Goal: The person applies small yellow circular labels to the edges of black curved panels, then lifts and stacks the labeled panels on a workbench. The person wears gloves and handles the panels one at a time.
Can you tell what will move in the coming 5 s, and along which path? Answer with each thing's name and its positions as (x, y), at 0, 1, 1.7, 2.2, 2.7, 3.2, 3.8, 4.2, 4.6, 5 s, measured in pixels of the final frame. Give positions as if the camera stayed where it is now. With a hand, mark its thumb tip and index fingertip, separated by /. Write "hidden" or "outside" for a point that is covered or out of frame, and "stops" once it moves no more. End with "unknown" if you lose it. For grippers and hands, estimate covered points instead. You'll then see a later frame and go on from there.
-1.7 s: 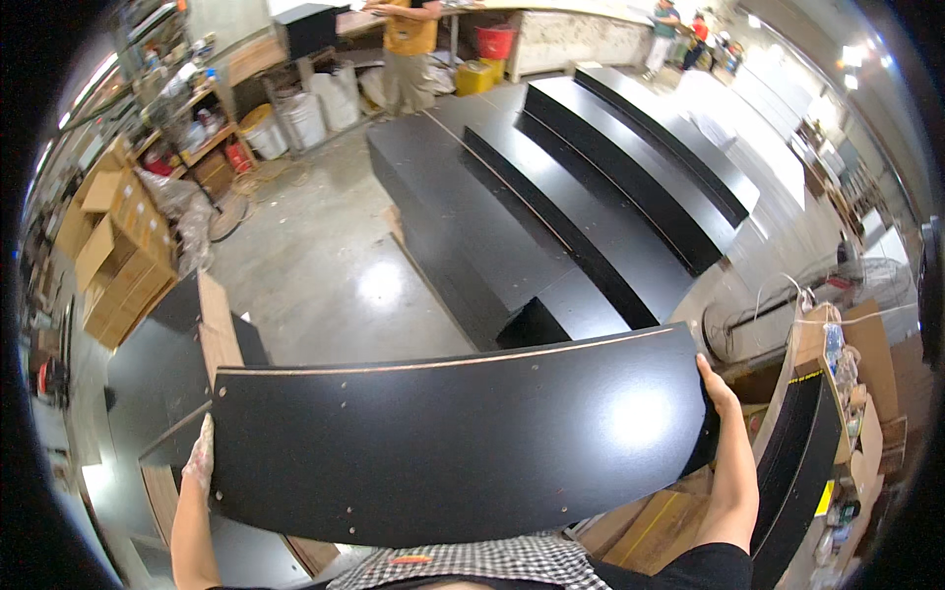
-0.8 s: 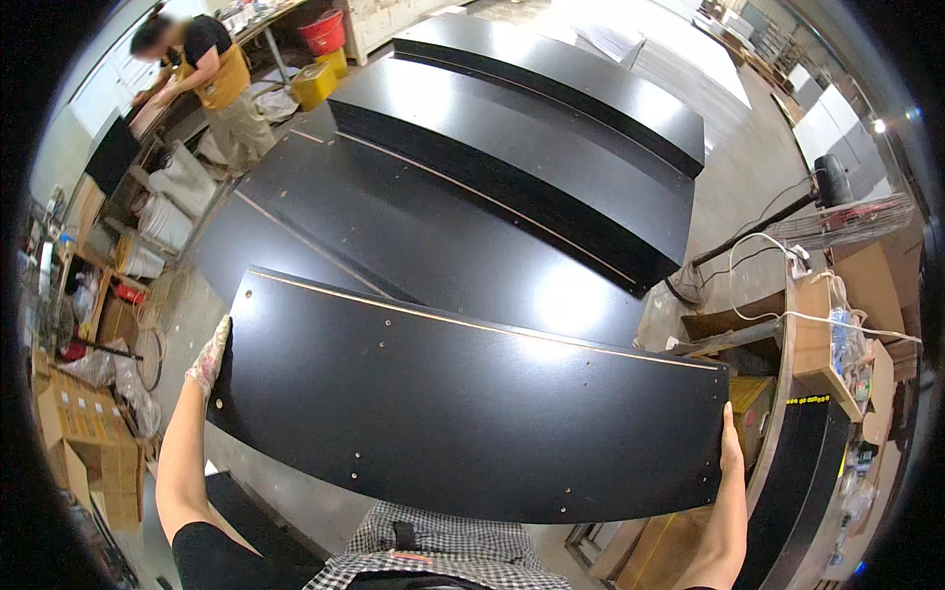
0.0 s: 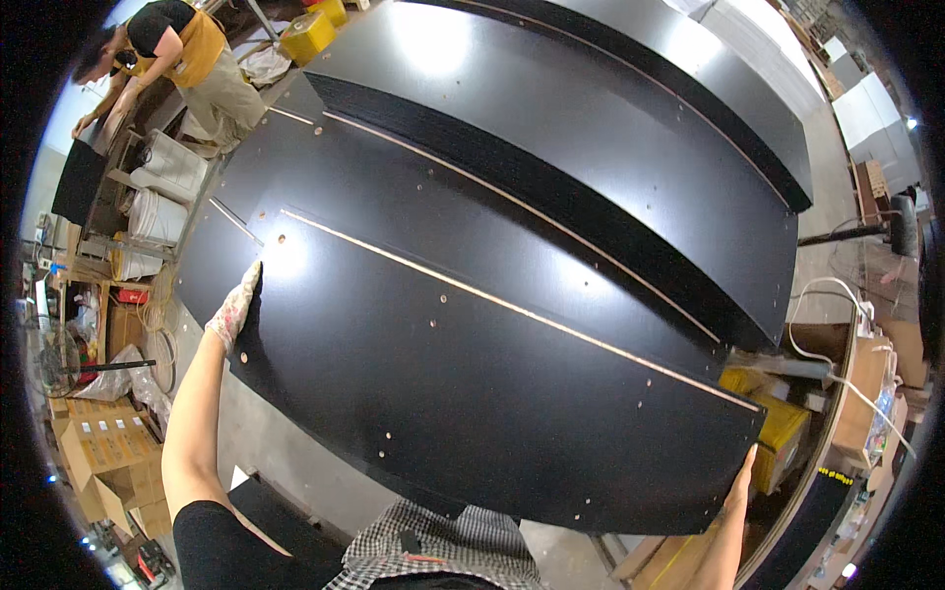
bunch of long black panels: (472, 398) (485, 386) (467, 289) (464, 277) (482, 272) (438, 262) (441, 261) (461, 266) (465, 276) (455, 264)
left hand: (249, 268)/(259, 273) (315, 393)/(352, 380) (299, 261)/(332, 265) (301, 245)/(330, 253) (247, 226)/(241, 230) (262, 174)/(255, 203) (259, 177)/(255, 203) (251, 184)/(247, 178) (317, 147)/(314, 120) (324, 101)/(310, 93)
right hand: (755, 445)/(733, 439) (714, 509)/(691, 503) (702, 472)/(682, 465) (698, 468)/(684, 472) (700, 463)/(682, 465) (702, 461)/(680, 464) (698, 467)/(683, 471) (701, 462)/(685, 466) (705, 460)/(685, 461) (710, 472)/(692, 464)

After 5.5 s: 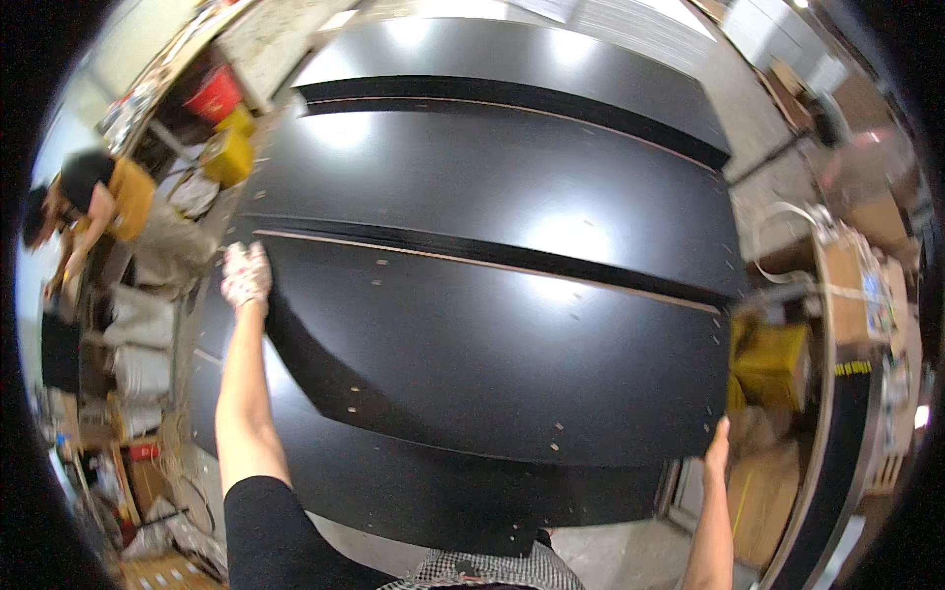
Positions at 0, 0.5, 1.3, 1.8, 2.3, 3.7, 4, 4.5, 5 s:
bunch of long black panels: (480, 351) (554, 413) stops
bunch of long black panels: (845, 465) (845, 465) (845, 465) (845, 465) (818, 569) (819, 578) (815, 581) (806, 584) (805, 585)
left hand: (256, 246)/(237, 244) (342, 387)/(324, 358) outside outside outside outside outside unknown
right hand: (727, 419)/(710, 419) (717, 424)/(704, 418) outside unknown

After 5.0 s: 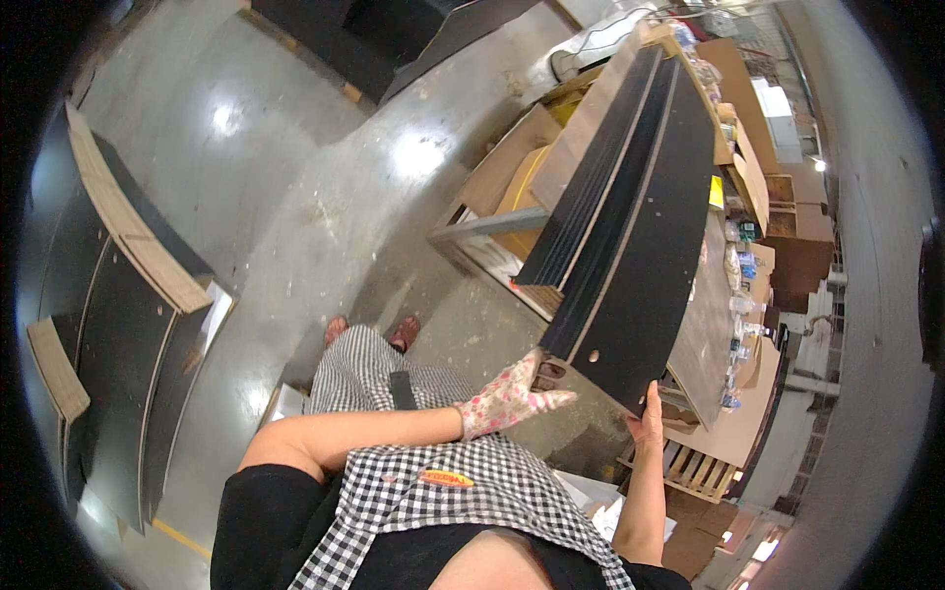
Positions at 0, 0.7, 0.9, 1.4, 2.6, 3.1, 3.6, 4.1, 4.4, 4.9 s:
bunch of long black panels: (657, 243) (566, 223) (555, 194) (561, 170) (479, 131) (424, 23) outside outside outside outside
left hand: (570, 399)/(550, 352) (414, 327)/(395, 298) (356, 259)/(349, 241) (257, 82)/(266, 115) (204, 125)/(214, 151) (149, 96)/(149, 133) (204, 10)/(204, 40) outside outside outside
right hand: (653, 381)/(635, 378) (468, 394)/(432, 395) (480, 435)/(453, 426) (723, 248)/(717, 250) (756, 194)/(746, 207) (645, 26)/(645, 52) outside/(614, 13) (627, 7)/(615, 22) (635, 19)/(622, 29) (635, 25)/(625, 37)

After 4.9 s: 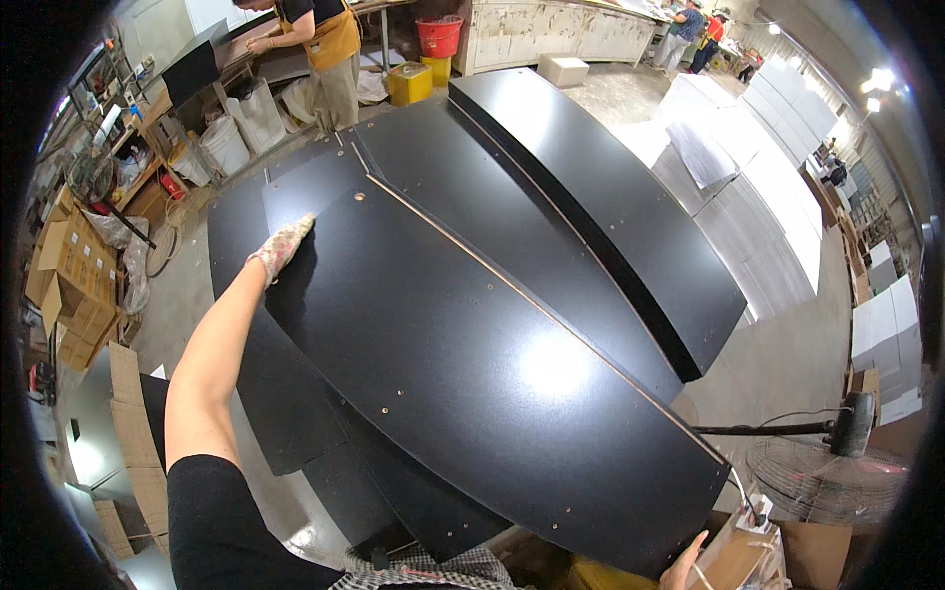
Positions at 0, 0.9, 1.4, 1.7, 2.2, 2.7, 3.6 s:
bunch of long black panels: (472, 361) (469, 307) (500, 274) (518, 266) (534, 283) (546, 299) (510, 275)
left hand: (307, 219)/(305, 232) (380, 315)/(367, 313) (416, 256)/(389, 263) (425, 230)/(400, 241) (418, 220)/(406, 230) (410, 212)/(411, 215) (429, 224)/(432, 228)

